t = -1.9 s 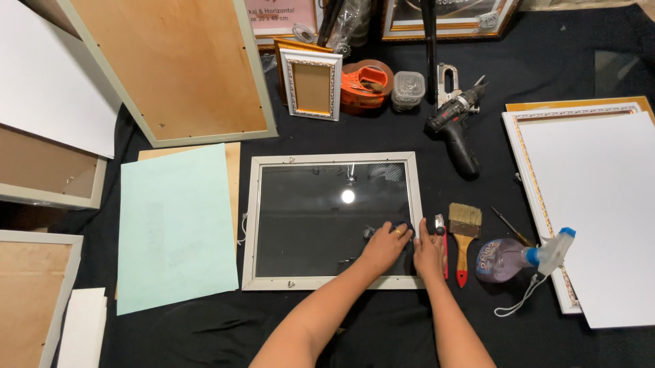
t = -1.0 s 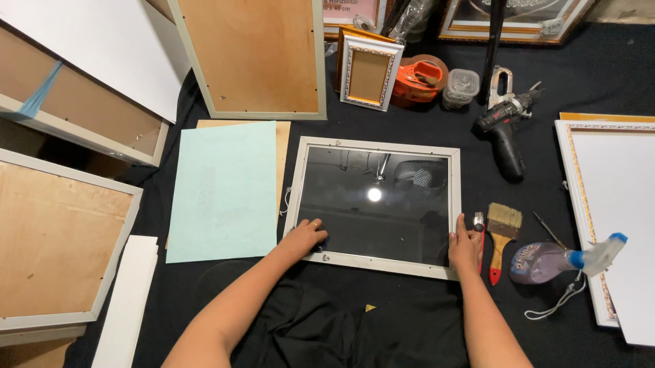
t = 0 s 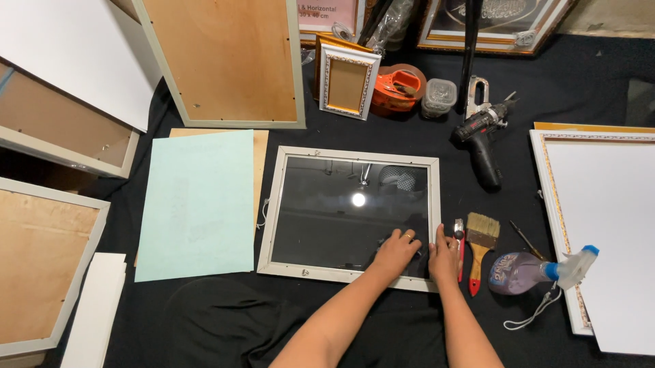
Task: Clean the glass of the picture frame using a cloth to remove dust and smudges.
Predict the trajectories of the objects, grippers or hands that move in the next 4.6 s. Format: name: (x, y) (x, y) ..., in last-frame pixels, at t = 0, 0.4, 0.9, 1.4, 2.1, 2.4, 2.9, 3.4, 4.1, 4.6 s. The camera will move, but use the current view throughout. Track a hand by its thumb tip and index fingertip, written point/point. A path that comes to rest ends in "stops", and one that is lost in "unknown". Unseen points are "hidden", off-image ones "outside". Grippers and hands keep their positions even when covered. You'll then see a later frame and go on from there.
dark blue cloth: (405, 246) (332, 239) (318, 228) (417, 228) (286, 205) (321, 205) (421, 209) (332, 198) (364, 191) (391, 189)
light gray picture frame with glass pane: (351, 216) (357, 218) (354, 219) (350, 221) (356, 223) (352, 223) (348, 222) (350, 224) (345, 226) (345, 228)
left hand: (411, 246)/(415, 247) (328, 243)/(336, 239) (318, 238)/(320, 227) (427, 245)/(435, 231) (289, 219)/(294, 203) (323, 221)/(323, 202) (423, 218)/(427, 203) (332, 209)/(338, 195) (366, 211)/(366, 185) (390, 199)/(399, 185)
right hand: (432, 243)/(440, 224) (436, 246)/(443, 227) (433, 247)/(441, 228) (431, 249)/(437, 232) (436, 251)/(443, 232) (433, 250)/(440, 231) (430, 250)/(437, 231) (431, 252)/(439, 233) stops

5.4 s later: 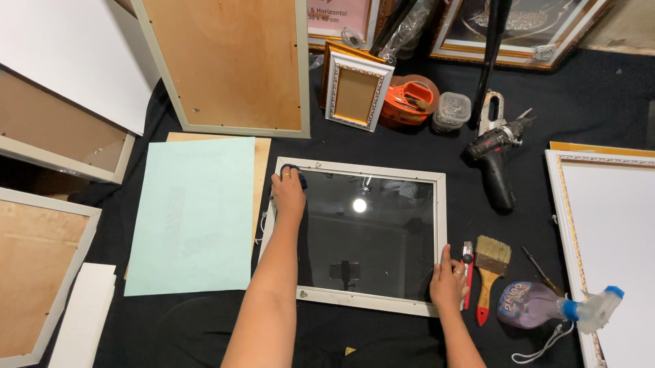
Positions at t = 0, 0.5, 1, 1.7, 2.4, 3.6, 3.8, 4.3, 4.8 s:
dark blue cloth: (292, 174) (346, 176) (365, 178) (428, 189) (290, 204) (293, 233) (283, 235) (387, 255) (379, 259)
left hand: (294, 188)/(295, 174) (349, 181)/(352, 180) (372, 183)/(370, 177) (424, 200)/(433, 186) (285, 221)/(289, 199) (291, 245)/(295, 230) (283, 250)/(284, 233) (390, 270)/(392, 250) (384, 260)/(387, 260)
right hand: (438, 265)/(448, 244) (437, 265)/(447, 243) (435, 265)/(446, 243) (436, 263)/(447, 242) (437, 259)/(446, 239) (442, 254)/(446, 235) (437, 254)/(443, 235) (430, 254)/(434, 237) (437, 255)/(441, 236)

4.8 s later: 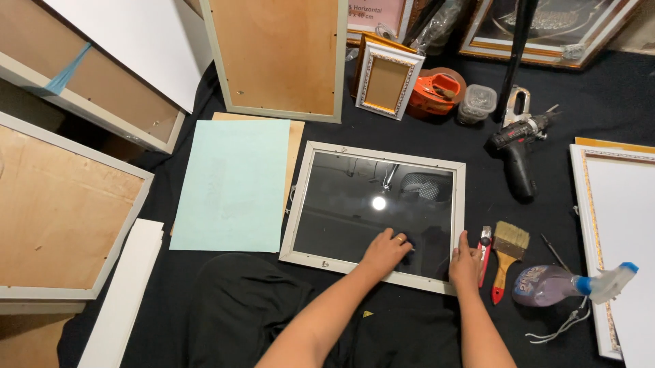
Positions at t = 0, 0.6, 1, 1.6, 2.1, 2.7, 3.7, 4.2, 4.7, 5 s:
dark blue cloth: (400, 246) (313, 227) (357, 238) (420, 254) (336, 231) (327, 228) (348, 209) (309, 209) (395, 217) (438, 225)
left hand: (405, 247)/(407, 247) (311, 234)/(316, 225) (366, 235)/(369, 235) (426, 254)/(431, 254) (340, 232)/(345, 232) (331, 231)/(335, 222) (345, 221)/(353, 210) (315, 220)/(312, 204) (399, 236)/(400, 213) (438, 240)/(446, 222)
right hand: (458, 249)/(462, 230) (457, 249)/(465, 229) (449, 258)/(458, 246) (451, 255)/(458, 249) (453, 253)/(462, 249) (447, 254)/(457, 247) (454, 254)/(462, 247) (450, 250)/(462, 237) (445, 249)/(455, 241) (447, 251)/(456, 245)

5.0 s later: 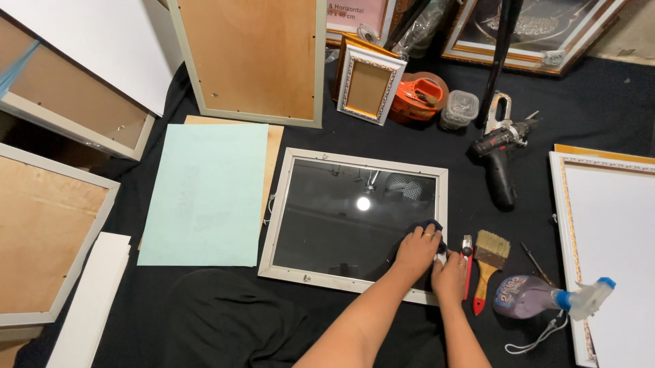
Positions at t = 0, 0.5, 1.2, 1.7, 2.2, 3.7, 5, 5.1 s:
dark blue cloth: (431, 233) (325, 205) (401, 214) (360, 197) (322, 177) (380, 278) (434, 269) (429, 270)
light gray picture frame with glass pane: (357, 222) (363, 225) (350, 227) (354, 229) (350, 231) (361, 228) (371, 228) (373, 229)
left hand: (431, 248)/(439, 230) (319, 218)/(329, 199) (401, 232)/(408, 210) (357, 205)/(367, 190) (321, 190)/(323, 171) (343, 275)/(347, 249) (285, 252)/(287, 234) (284, 248)/(286, 234)
right hand: (440, 259)/(448, 252) (443, 261)/(452, 254) (428, 258)/(443, 257) (433, 258)/(447, 258) (430, 260)/(444, 260) (433, 262)/(441, 254) (438, 279)/(443, 255) (434, 278)/(439, 256)

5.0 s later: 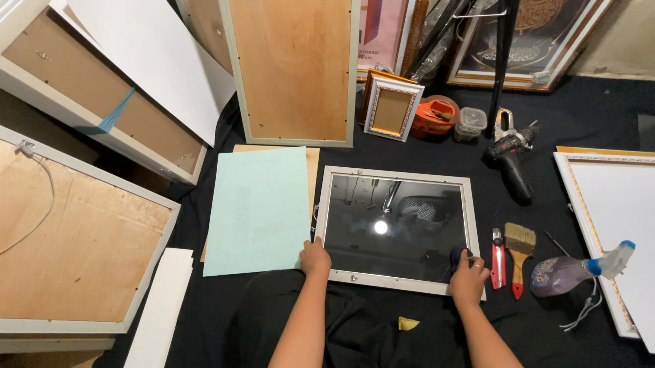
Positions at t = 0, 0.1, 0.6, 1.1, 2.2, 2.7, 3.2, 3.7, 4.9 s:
dark blue cloth: (460, 260) (455, 261) (341, 253) (458, 250) (404, 238) (422, 244) (329, 236) (452, 222) (393, 191)
left hand: (319, 256)/(319, 241) (318, 252)/(318, 240) (323, 249)/(318, 242) (320, 254)/(315, 239) (320, 260)/(317, 243) (317, 249)/(316, 240) (318, 251)/(313, 246) (315, 249)/(310, 249) (312, 254)/(307, 254)
right hand: (463, 272)/(465, 250) (460, 272)/(461, 251) (339, 266)/(332, 250) (466, 263)/(461, 244) (416, 249)/(405, 233) (423, 252)/(426, 236) (335, 252)/(326, 238) (458, 236)/(455, 219) (396, 205)/(392, 188)

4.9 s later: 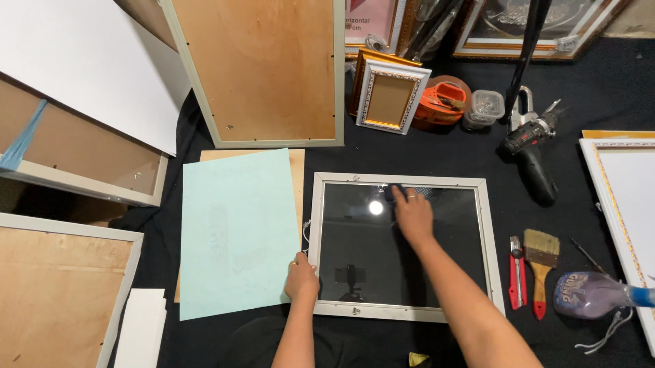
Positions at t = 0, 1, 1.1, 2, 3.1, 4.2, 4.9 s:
dark blue cloth: (397, 194) (373, 243) (413, 245) (359, 267) (408, 274) (361, 262) (427, 258)
light gray picture frame with glass pane: (401, 244) (399, 241) (398, 239) (389, 234) (372, 224) (391, 228) (389, 228)
left hand: (309, 266)/(304, 265) (311, 261)/(304, 261) (310, 258)/(303, 259) (349, 277)/(350, 256) (401, 281)/(404, 271) (297, 269)/(301, 272) (295, 269)/(301, 272)
right hand: (400, 204)/(394, 186) (379, 255)/(372, 238) (418, 256)/(412, 237) (409, 259)/(405, 237) (443, 265)/(445, 261) (360, 272)/(358, 276) (431, 269)/(424, 259)

